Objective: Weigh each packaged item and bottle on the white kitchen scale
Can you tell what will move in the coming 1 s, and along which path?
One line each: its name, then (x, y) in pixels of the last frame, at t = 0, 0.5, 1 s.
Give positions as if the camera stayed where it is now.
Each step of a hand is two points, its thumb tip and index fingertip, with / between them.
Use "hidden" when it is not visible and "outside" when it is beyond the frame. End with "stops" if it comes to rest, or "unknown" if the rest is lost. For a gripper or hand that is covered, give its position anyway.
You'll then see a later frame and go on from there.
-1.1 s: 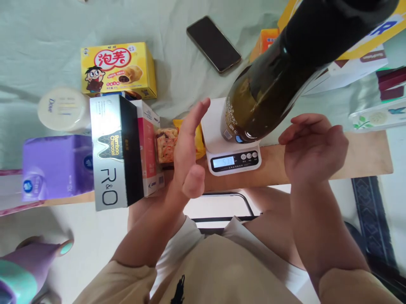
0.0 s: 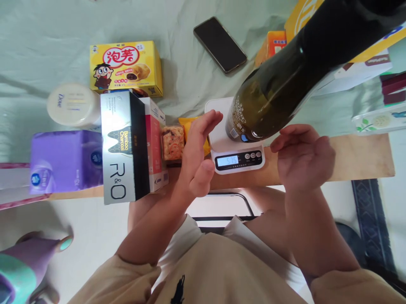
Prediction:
left hand: (203, 173)/(219, 116) (205, 167)/(221, 121) (221, 167)/(230, 117)
right hand: (325, 129)/(283, 135) (333, 139)/(283, 140) (299, 140)/(277, 130)

